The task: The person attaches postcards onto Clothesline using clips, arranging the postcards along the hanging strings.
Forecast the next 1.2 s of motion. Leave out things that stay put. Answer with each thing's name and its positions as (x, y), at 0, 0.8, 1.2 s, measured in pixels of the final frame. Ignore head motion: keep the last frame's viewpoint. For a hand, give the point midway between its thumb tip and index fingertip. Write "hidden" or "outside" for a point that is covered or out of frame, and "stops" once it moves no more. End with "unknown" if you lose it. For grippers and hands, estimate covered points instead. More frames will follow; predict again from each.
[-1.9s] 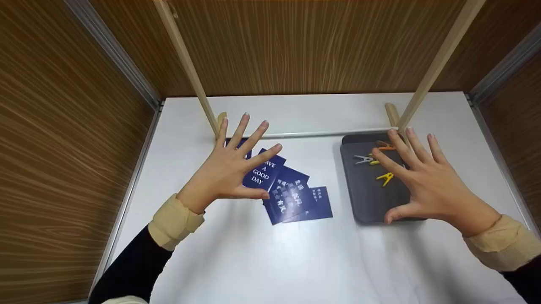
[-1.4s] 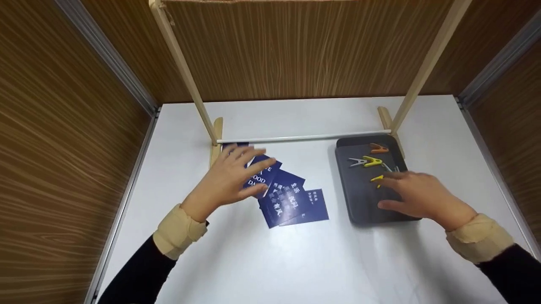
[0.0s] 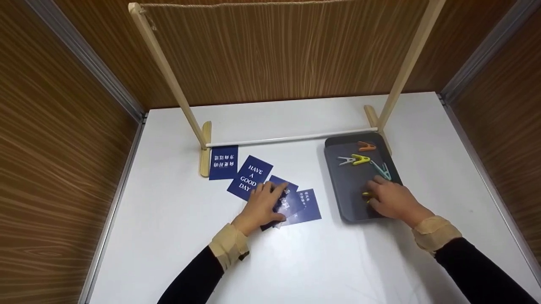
navy postcard with large Chinese text (生活…有风): (281, 200) (274, 181) (247, 130)
golden yellow clothespin: (368, 197) (365, 199) (342, 160)
left hand: (291, 198) (270, 160) (240, 118)
right hand: (374, 193) (364, 195) (345, 164)

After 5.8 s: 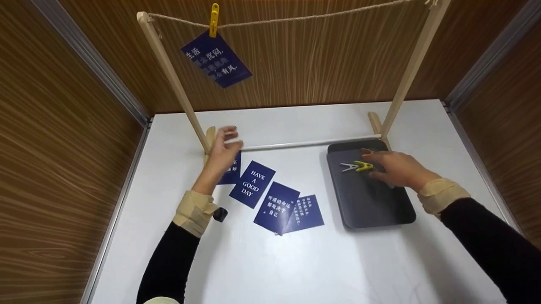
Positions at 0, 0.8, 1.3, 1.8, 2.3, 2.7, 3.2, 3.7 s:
navy HAVE A GOOD DAY postcard: (253, 184) (255, 186) (255, 187) (252, 185) (253, 188) (249, 187) (260, 141) (255, 87)
lemon yellow clothespin: (363, 166) (362, 173) (360, 172) (358, 177) (357, 183) (352, 175) (336, 127) (297, 63)

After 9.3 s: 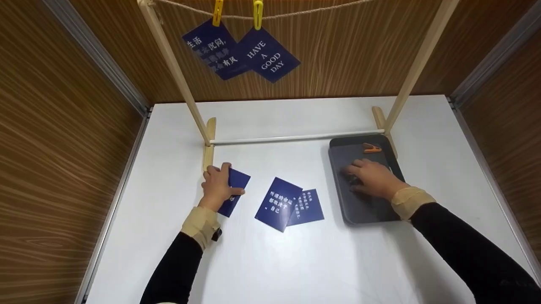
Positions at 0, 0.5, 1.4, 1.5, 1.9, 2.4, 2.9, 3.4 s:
navy postcard with two lines of Chinese text (向更好的方向迈进): (229, 192) (228, 199) (259, 149) (262, 146) (267, 140) (271, 128) (271, 93) (282, 71)
gray clothespin: (352, 177) (351, 182) (354, 178) (354, 178) (352, 162) (349, 139) (329, 53) (313, 10)
left hand: (243, 176) (236, 178) (249, 137) (251, 137) (253, 134) (261, 131) (273, 104) (285, 84)
right hand: (353, 177) (356, 183) (357, 173) (358, 171) (359, 167) (353, 136) (339, 44) outside

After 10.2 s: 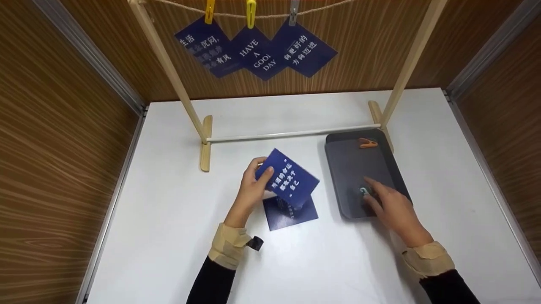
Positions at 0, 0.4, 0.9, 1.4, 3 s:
navy postcard with three-line Chinese quote (所谓的命运): (287, 179) (287, 158) (311, 143) (324, 85) hidden
teal clothespin: (365, 192) (372, 192) (372, 161) (393, 86) hidden
left hand: (277, 163) (274, 159) (295, 127) (299, 85) unknown
right hand: (370, 186) (374, 185) (371, 159) (388, 87) unknown

